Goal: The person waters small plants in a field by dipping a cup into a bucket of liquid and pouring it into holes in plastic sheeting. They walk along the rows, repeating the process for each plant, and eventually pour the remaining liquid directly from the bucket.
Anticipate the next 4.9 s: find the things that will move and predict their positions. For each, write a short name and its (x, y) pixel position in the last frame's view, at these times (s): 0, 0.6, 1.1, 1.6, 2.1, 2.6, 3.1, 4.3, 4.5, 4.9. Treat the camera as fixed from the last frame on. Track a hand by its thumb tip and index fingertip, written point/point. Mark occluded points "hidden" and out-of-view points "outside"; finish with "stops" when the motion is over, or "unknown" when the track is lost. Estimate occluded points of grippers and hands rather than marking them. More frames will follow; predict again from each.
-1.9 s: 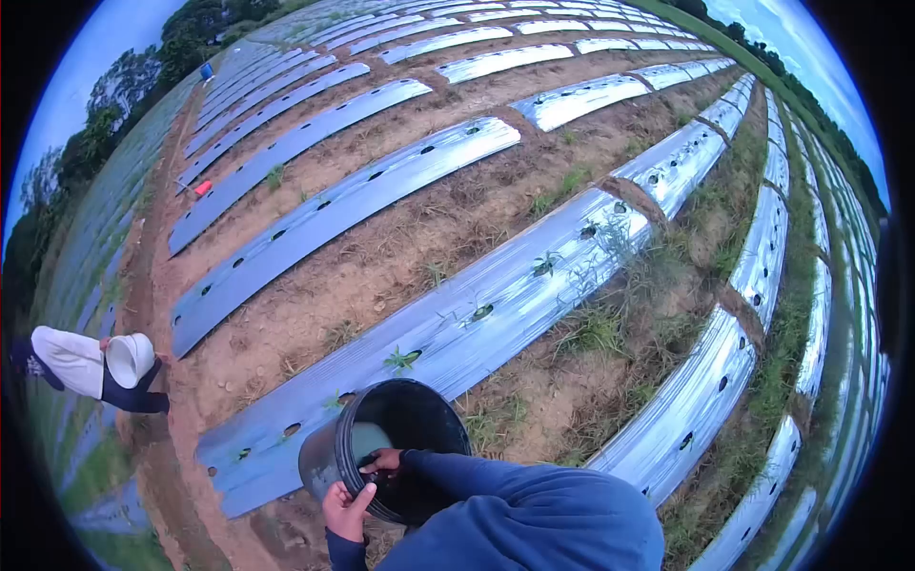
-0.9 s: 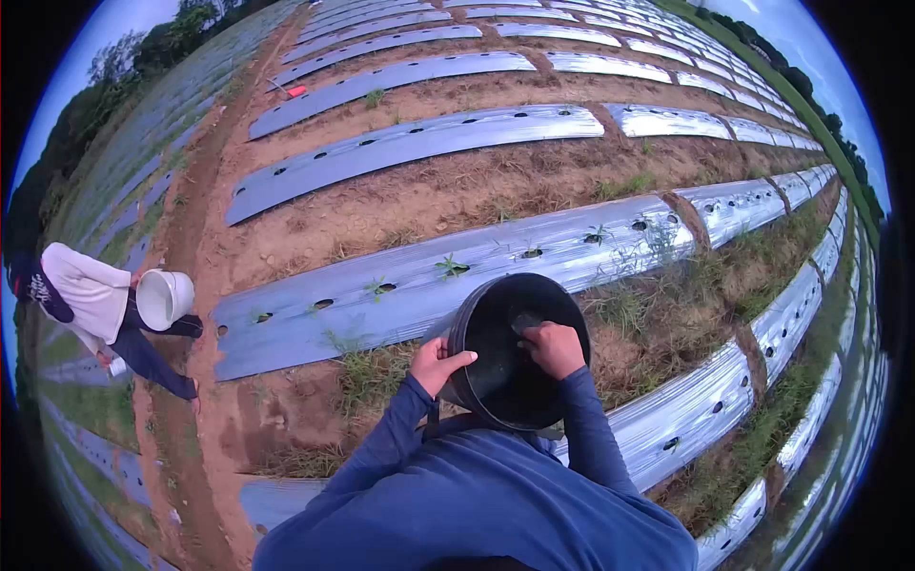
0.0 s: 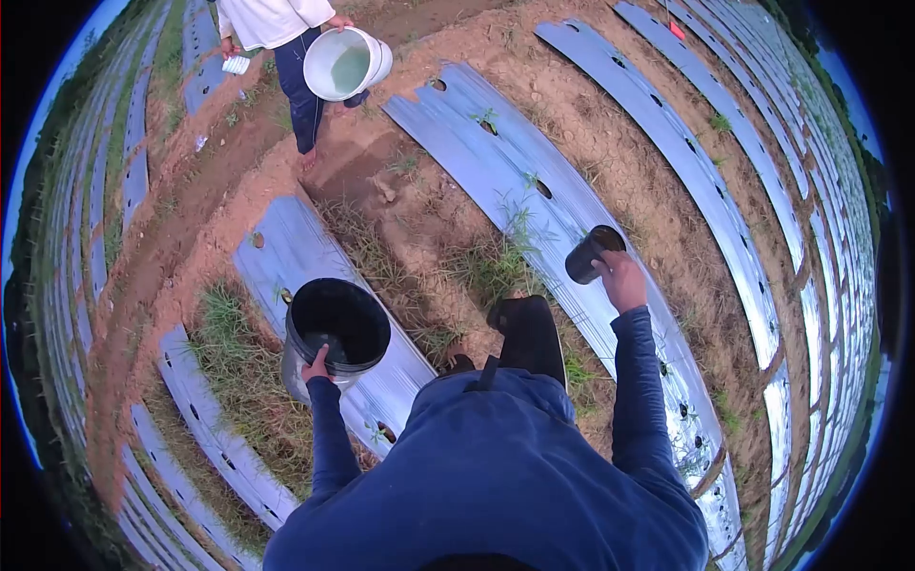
black plastic bucket: (335, 334) (380, 417) (393, 382) (387, 285) (381, 234) (374, 205) (381, 205) (453, 429) (446, 482) outside
small black cup: (593, 254) (566, 196) (564, 201) (551, 167) (505, 129) (472, 92) (451, 74) (567, 170) (473, 245) (459, 486)
left hand: (325, 345)/(319, 358) (364, 433)/(370, 439) (382, 407)/(388, 413) (383, 314)/(381, 316) (370, 242)/(375, 247) (366, 206)/(370, 212) (380, 207)/(384, 212) (447, 459)/(450, 469) (442, 515)/(442, 521) outside
right hand: (597, 264)/(604, 260) (558, 200)/(562, 202) (554, 196)/(561, 201) (543, 169)/(550, 173) (496, 129)/(504, 132) (464, 91)/(473, 91) (437, 71)/(447, 70) (569, 185)/(564, 175) (477, 255)/(478, 252) (465, 495)/(451, 493)

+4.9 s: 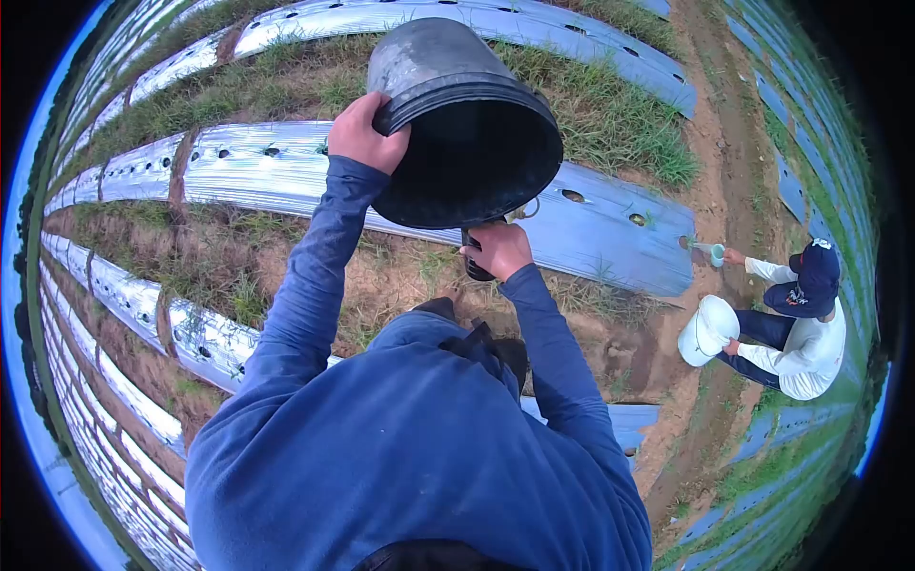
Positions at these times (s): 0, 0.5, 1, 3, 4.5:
black plastic bucket: (460, 126) (337, 108) (185, 256) (138, 300) (140, 258)
small black cup: (480, 254) (414, 239) (318, 309) (147, 177) (182, 164)
left hand: (401, 119)/(386, 106) (259, 147)/(242, 137) (172, 286)/(155, 285) (136, 304)/(140, 302) (130, 270)/(133, 271)
right hand: (467, 248)/(478, 238) (398, 244)/(412, 224) (308, 318)/(317, 303) (147, 185)/(148, 184) (181, 162)/(183, 164)

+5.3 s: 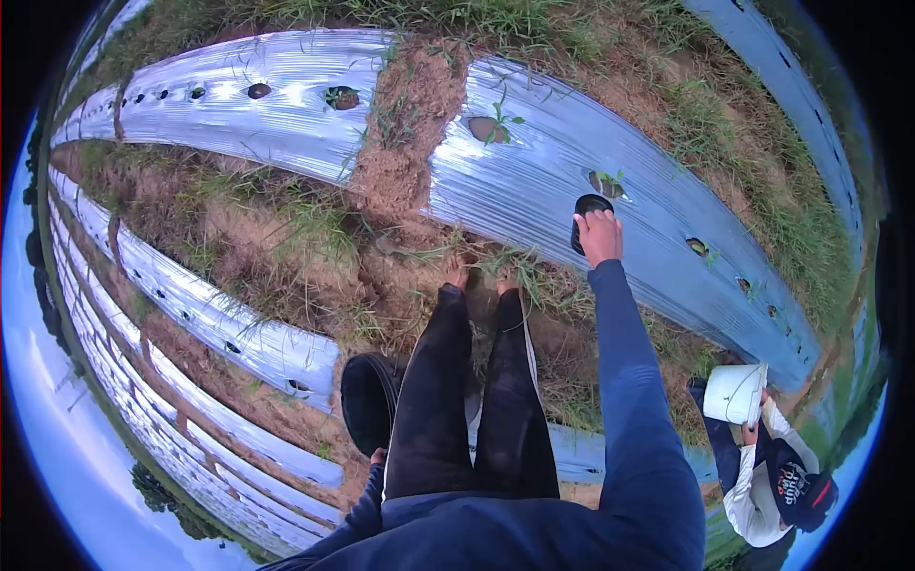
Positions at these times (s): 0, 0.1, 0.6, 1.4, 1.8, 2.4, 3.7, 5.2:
black plastic bucket: (377, 405) (377, 407) (332, 365) (264, 338) (236, 321) (193, 305) (159, 254) (90, 198)
small black cup: (590, 221) (569, 206) (391, 135) (280, 111) (207, 102) (202, 96) (161, 99) (161, 99)
left hand: (385, 446)/(389, 447) (381, 446)/(385, 446) (321, 399)/(327, 398) (260, 372)/(267, 372) (231, 349)/(236, 350) (189, 324)/(192, 322) (147, 274)/(152, 273) (79, 190)/(87, 189)
right hand: (579, 216)/(590, 226) (544, 207)/(559, 216) (336, 135)/(351, 134) (223, 124)/(231, 118) (164, 118)/(171, 109) (161, 111)/(168, 100) (136, 115)/(135, 105) unknown

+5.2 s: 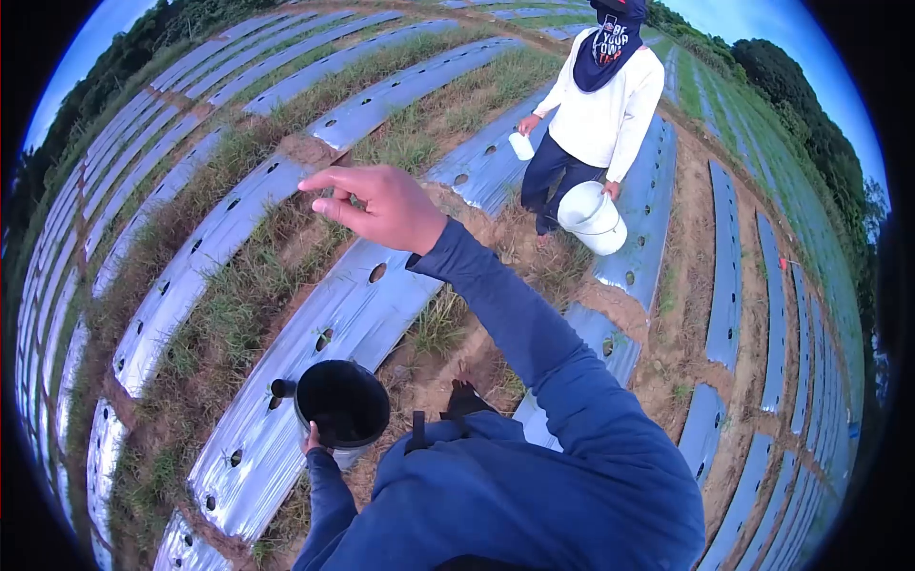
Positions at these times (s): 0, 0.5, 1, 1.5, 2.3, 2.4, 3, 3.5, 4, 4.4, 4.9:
black plastic bucket: (340, 408) (361, 474) (371, 481) (366, 401) (407, 287) (407, 283) (396, 250) (431, 188) (500, 165) (528, 147) (566, 95)
left hand: (310, 418)/(317, 423) (351, 484)/(347, 494) (358, 488)/(355, 503) (387, 397)/(364, 405) (436, 282)/(414, 290) (433, 274)/(413, 283) (429, 239)/(408, 249) (462, 181)/(445, 187) (506, 151)/(499, 163) (528, 134)/(522, 146) (579, 98)/(567, 93)
right hand: (323, 211)/(313, 186) (539, 430)/(542, 429) (486, 397)/(488, 395) (521, 352)/(526, 356) (550, 362)/(551, 366) (554, 353)/(554, 355) (570, 249)/(569, 257) (593, 215)/(593, 221) (601, 158)/(600, 161) (614, 139)/(613, 143) (591, 108)/(588, 107)

